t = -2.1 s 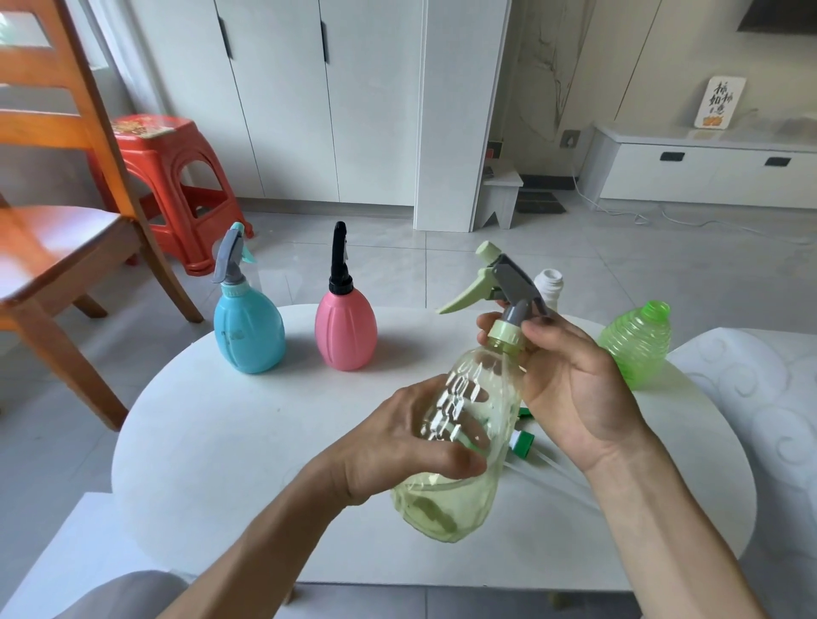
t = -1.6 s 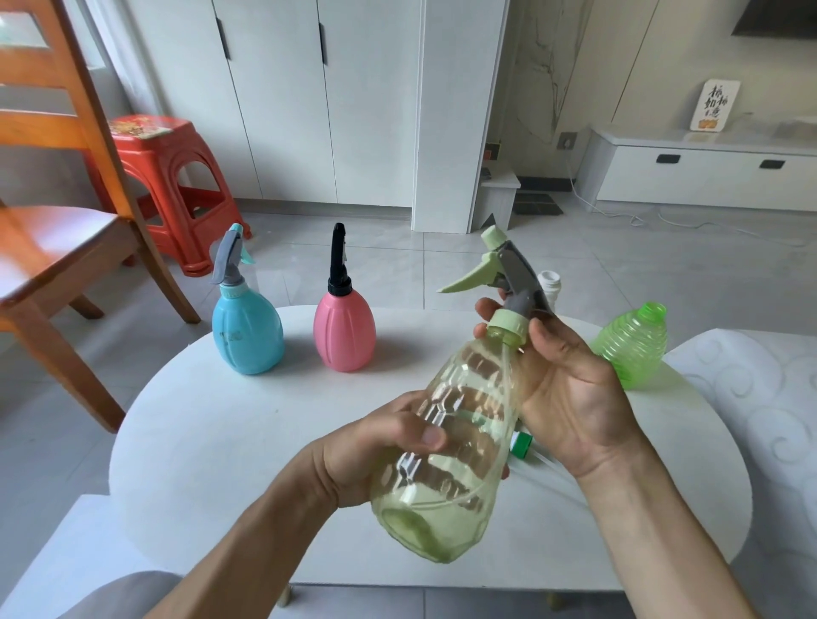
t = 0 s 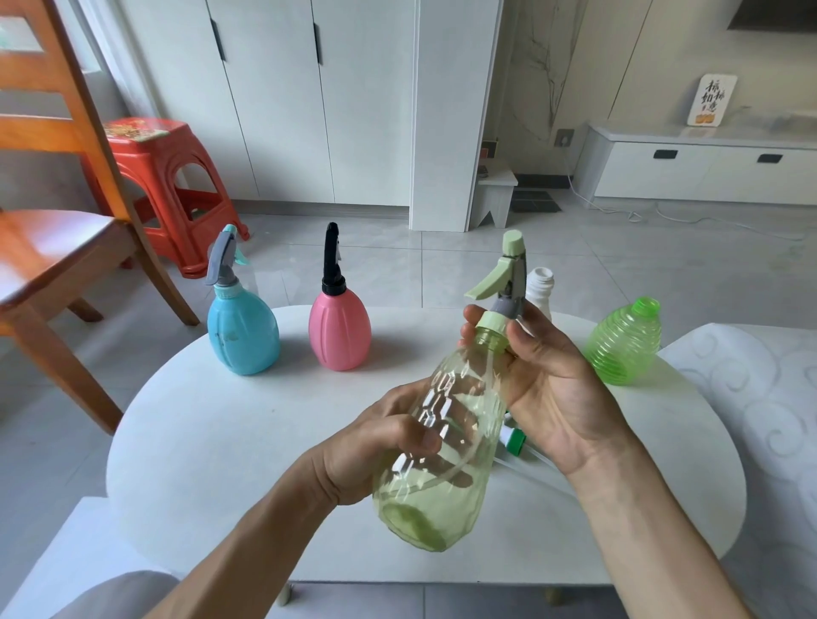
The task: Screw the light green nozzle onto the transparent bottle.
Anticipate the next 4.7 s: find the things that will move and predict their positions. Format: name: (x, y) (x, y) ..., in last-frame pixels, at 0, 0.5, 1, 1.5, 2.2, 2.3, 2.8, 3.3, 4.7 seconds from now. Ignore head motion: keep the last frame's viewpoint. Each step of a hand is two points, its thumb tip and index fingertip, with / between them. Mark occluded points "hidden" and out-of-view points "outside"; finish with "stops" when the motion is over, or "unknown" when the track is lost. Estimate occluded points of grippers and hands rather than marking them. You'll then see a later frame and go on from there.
transparent yellowish bottle: (444, 449) (446, 449) (450, 437) (433, 447) (454, 424) (453, 425) (444, 427) (436, 420) (446, 419)
light green and grey spray nozzle: (508, 277) (498, 291) (497, 291) (486, 293) (513, 310) (513, 310) (502, 302) (503, 306) (521, 304)
left hand: (439, 443)/(484, 405) (450, 453)/(465, 416) (450, 444)/(471, 409) (438, 453)/(457, 419) (470, 456)/(468, 376) (471, 454)/(469, 374) (459, 446)/(467, 377) (454, 452)/(452, 357) (463, 449)/(465, 356)
right hand: (501, 330)/(487, 299) (480, 341)/(489, 319) (501, 321)/(476, 315) (490, 330)/(468, 326) (470, 332)/(477, 334) (474, 326)/(476, 333) (487, 319)/(466, 316) (469, 331)/(461, 335) (452, 333)/(461, 331)

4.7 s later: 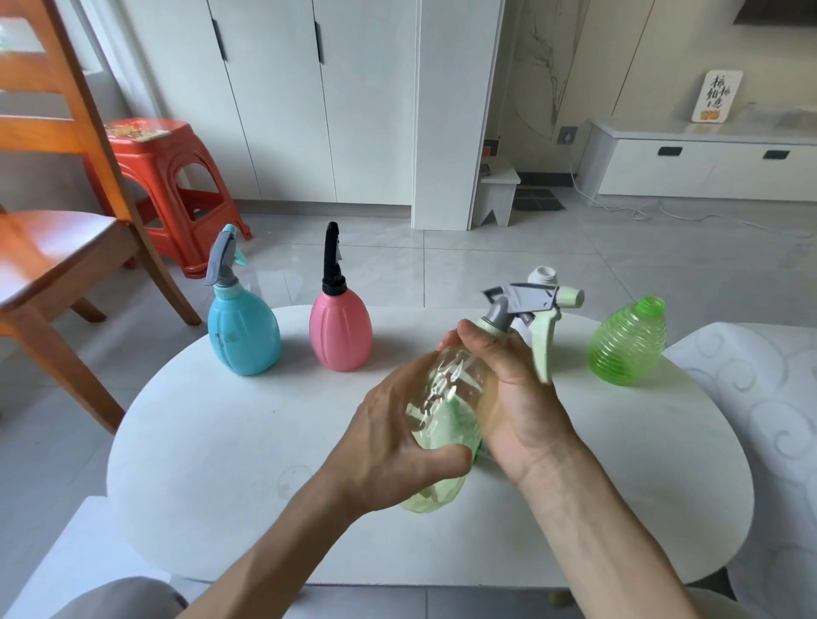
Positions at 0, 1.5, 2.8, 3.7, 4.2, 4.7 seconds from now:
transparent yellowish bottle: (447, 421) (436, 407) (445, 426) (435, 328) (427, 323) (437, 319)
light green and grey spray nozzle: (523, 304) (486, 285) (511, 293) (462, 222) (440, 242) (445, 247)
left hand: (464, 452)/(466, 357) (458, 441)/(442, 346) (476, 454)/(459, 405) (433, 378)/(386, 319) (406, 378)/(385, 328) (396, 392)/(395, 340)
right hand: (453, 334)/(463, 331) (477, 321)/(459, 324) (490, 321)/(467, 326) (438, 303)/(459, 271) (428, 305)/(447, 278) (461, 314)/(478, 285)

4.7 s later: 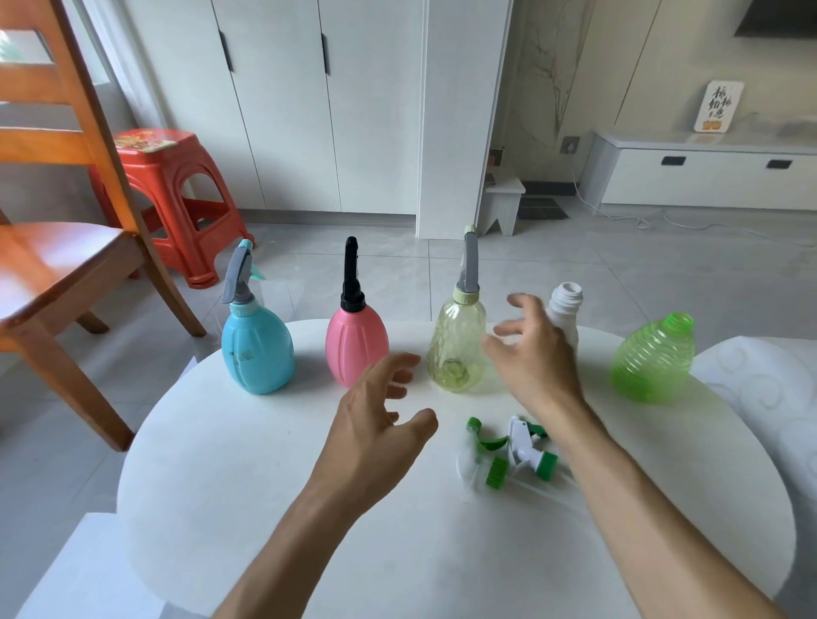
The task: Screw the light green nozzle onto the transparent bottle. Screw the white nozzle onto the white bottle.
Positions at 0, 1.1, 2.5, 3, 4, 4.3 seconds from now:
white bottle: (563, 322) (498, 393) (438, 417) (446, 415) (462, 445) (470, 436)
translucent white spray nozzle with green trim: (476, 457) (476, 457) (764, 277) (626, 307) (550, 329) (560, 330)
left hand: (424, 416)/(422, 361) (527, 463)/(492, 358) (436, 479)/(432, 387) (449, 476)/(441, 385) (472, 508)/(467, 406) (482, 506)/(475, 405)
right hand: (485, 332)/(502, 302) (504, 361)/(503, 352) (718, 296)/(713, 293) (602, 335)/(592, 314) (537, 360)/(512, 338) (522, 366)/(510, 346)

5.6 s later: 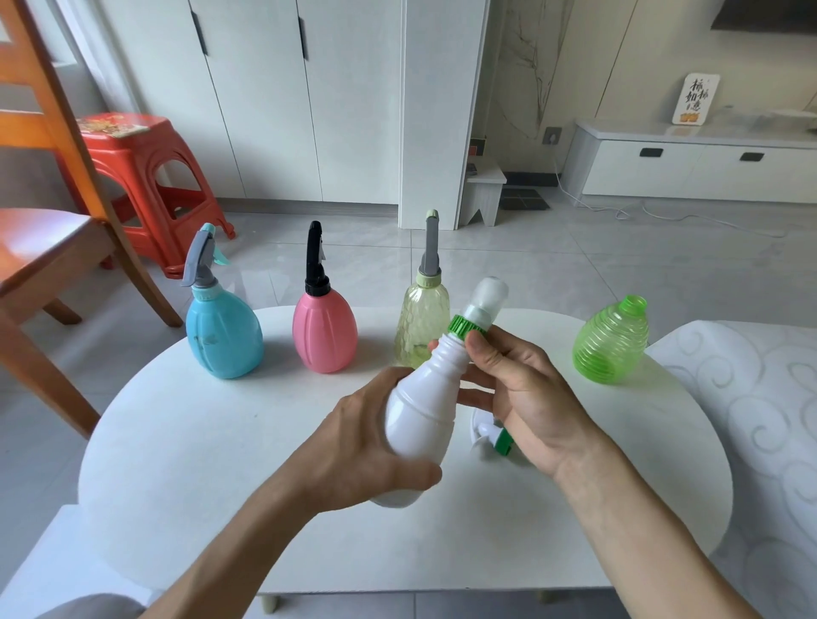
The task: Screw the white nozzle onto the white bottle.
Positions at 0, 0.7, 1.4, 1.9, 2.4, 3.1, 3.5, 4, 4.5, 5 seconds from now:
white bottle: (420, 419) (437, 394) (439, 421) (435, 424) (437, 427) (434, 428) (430, 441) (436, 414) (441, 408) (531, 318)
translucent white spray nozzle with green trim: (483, 304) (502, 307) (503, 305) (495, 296) (497, 297) (484, 290) (493, 301) (495, 288) (497, 289) (577, 228)
left hand: (439, 476)/(431, 384) (447, 452)/(429, 357) (464, 477)/(452, 381) (462, 476)/(459, 375) (464, 475)/(462, 375) (459, 478)/(461, 378) (440, 484)/(463, 398) (460, 473)/(452, 372) (464, 467)/(452, 371) (439, 427)/(418, 359)
right hand: (469, 330)/(442, 330) (473, 326)/(459, 336) (462, 339)/(456, 331) (468, 333)/(457, 326) (471, 330)/(458, 330) (485, 321)/(450, 319) (486, 316)/(440, 324) (473, 317)/(443, 322) (478, 321)/(449, 326) (546, 254)/(551, 263)

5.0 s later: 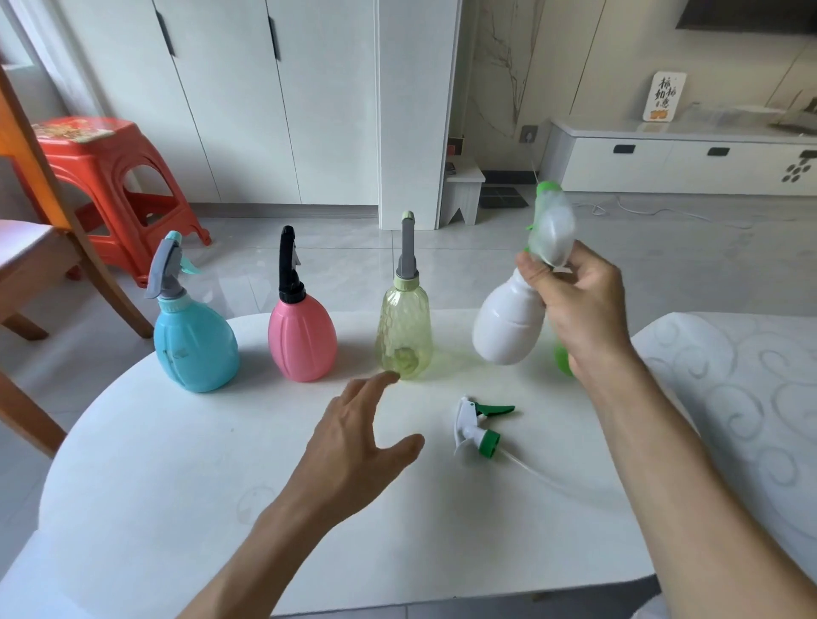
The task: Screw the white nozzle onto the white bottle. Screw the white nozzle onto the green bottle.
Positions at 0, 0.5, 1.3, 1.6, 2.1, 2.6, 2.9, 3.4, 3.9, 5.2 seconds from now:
translucent white spray nozzle with green trim: (551, 227) (522, 250) stops
green ribbed bottle: (563, 360) (563, 360) (563, 360) (608, 339) (472, 426) (415, 420) (404, 418) (420, 432) (438, 437) (434, 449)
white spray nozzle with dark green trim: (472, 426) (472, 426) (472, 426) (472, 426) (470, 425) (467, 424) (471, 405) (627, 285) (600, 291) (478, 334)
left hand: (421, 434)/(399, 365) (425, 443)/(415, 386) (430, 447)/(425, 395) (425, 445)/(423, 396) (477, 478)/(447, 365) (433, 465)/(406, 369) (426, 459)/(397, 368) (433, 486)/(415, 379) (449, 497)/(432, 384) (452, 485)/(434, 386)
right hand: (522, 254)/(527, 262) (495, 291)/(507, 290) (581, 324)/(639, 308) (572, 326)/(611, 315) (453, 428)/(455, 382) (464, 442)/(477, 431) (475, 410)/(483, 394) (625, 301)/(612, 290) (594, 312)/(581, 299) (488, 361)/(467, 346)

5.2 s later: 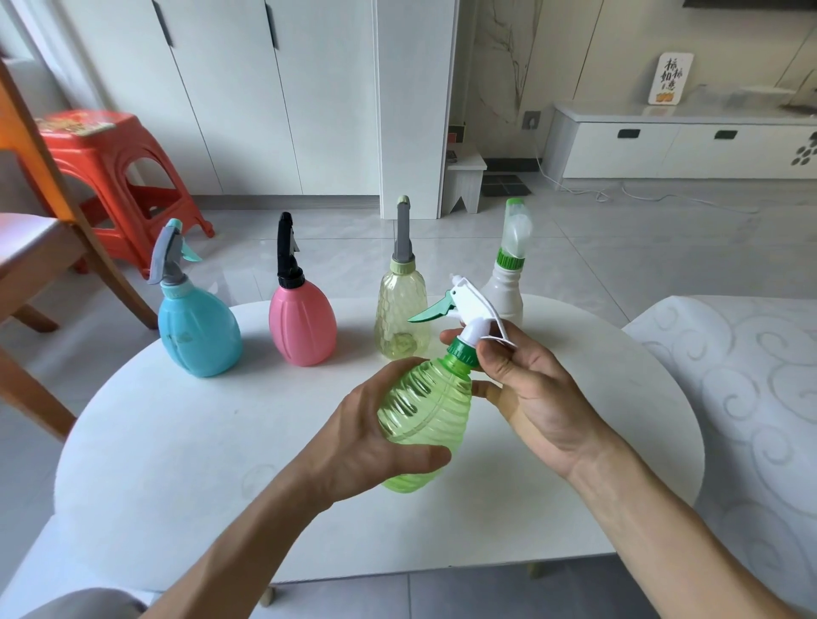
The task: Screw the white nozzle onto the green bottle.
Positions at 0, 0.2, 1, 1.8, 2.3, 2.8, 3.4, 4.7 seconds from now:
green ribbed bottle: (423, 419) (422, 421) (429, 414) (422, 396) (429, 400) (423, 387) (425, 382) (433, 411)
white spray nozzle with dark green trim: (470, 313) (470, 318) (486, 337) (482, 324) (485, 341) (487, 329) (499, 293) (495, 306)
left hand: (445, 458)/(429, 365) (443, 460)/(431, 371) (450, 452)/(434, 366) (439, 442)/(415, 347) (441, 445)/(420, 352) (425, 434)/(403, 345) (439, 432)/(416, 343) (444, 441)/(449, 379)
right hand: (479, 338)/(460, 325) (474, 348)/(456, 334) (449, 352)/(450, 355) (461, 337)/(444, 343) (448, 346)/(445, 349) (457, 333)/(441, 340) (489, 321)/(464, 314) (467, 330)/(447, 341)

